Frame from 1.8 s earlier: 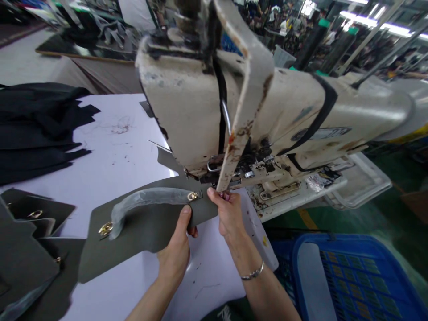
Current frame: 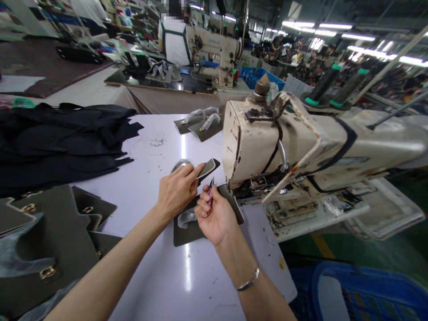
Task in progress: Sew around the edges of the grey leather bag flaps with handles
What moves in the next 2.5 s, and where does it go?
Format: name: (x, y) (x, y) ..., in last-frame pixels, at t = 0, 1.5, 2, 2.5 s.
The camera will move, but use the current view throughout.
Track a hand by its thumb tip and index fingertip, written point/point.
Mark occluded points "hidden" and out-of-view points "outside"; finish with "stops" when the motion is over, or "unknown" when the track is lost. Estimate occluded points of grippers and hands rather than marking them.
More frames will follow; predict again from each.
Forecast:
grey leather flap with handle: (197, 223) (205, 220) stops
grey leather flap with handle: (199, 173) (200, 143) stops
left hand: (194, 176)/(202, 165) (227, 225)/(230, 240) (227, 225)/(230, 230) (229, 225)/(227, 232)

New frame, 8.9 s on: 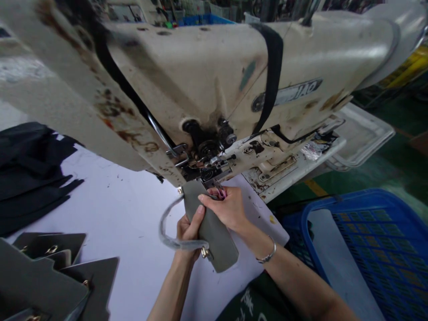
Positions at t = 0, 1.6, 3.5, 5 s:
pink thread snips: (220, 193) hidden (220, 181) (212, 186)
grey leather flap with handle: (209, 227) (208, 213) (179, 207) (185, 209)
left hand: (205, 208)/(207, 207) (193, 186)/(195, 186) (184, 175)/(186, 175) (191, 184)/(192, 184)

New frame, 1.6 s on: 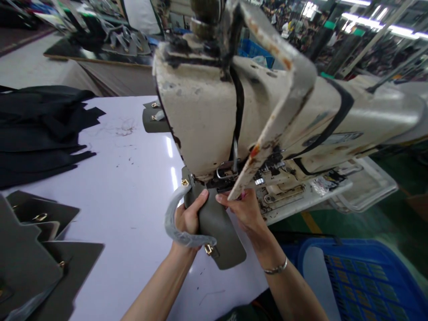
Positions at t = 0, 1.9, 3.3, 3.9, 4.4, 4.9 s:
grey leather flap with handle: (214, 223) (190, 209) (194, 212) (199, 210) stops
left hand: (208, 191)/(206, 190) (204, 179)/(204, 178) (205, 189)/(205, 189) (206, 185)/(206, 181) stops

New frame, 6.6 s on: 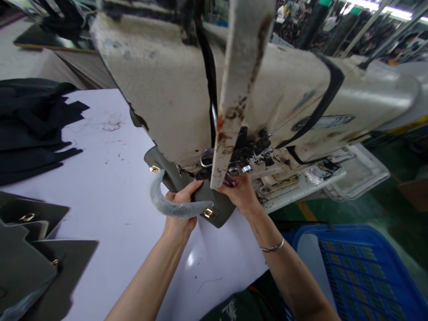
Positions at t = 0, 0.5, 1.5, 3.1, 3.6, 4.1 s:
pink thread snips: (232, 182) (227, 186) (226, 190) (212, 193) (213, 194) (222, 193)
grey leather flap with handle: (190, 188) (196, 192) (187, 184) (166, 163) (139, 159) (148, 211)
left hand: (205, 179)/(198, 177) (198, 176)/(193, 172) (193, 157)/(194, 155) (179, 148)/(179, 135) (162, 159)/(156, 152) (174, 197)/(175, 190)
right hand: (213, 185)/(218, 191) (207, 185)/(216, 196) (204, 188)/(213, 200) (199, 182)/(205, 202) (202, 183)/(207, 202) (209, 188)/(216, 204)

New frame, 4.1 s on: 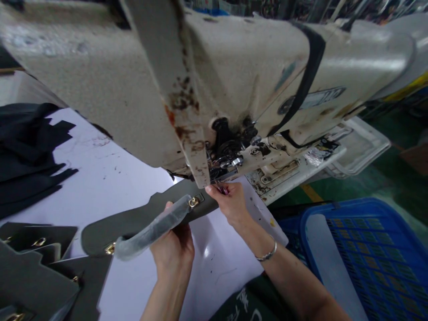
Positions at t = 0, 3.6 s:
pink thread snips: (221, 189) (212, 189)
grey leather flap with handle: (150, 218) (141, 225)
left hand: (174, 201)/(175, 194) (193, 177)/(188, 188)
right hand: (208, 187)/(218, 201) (198, 178)/(192, 195)

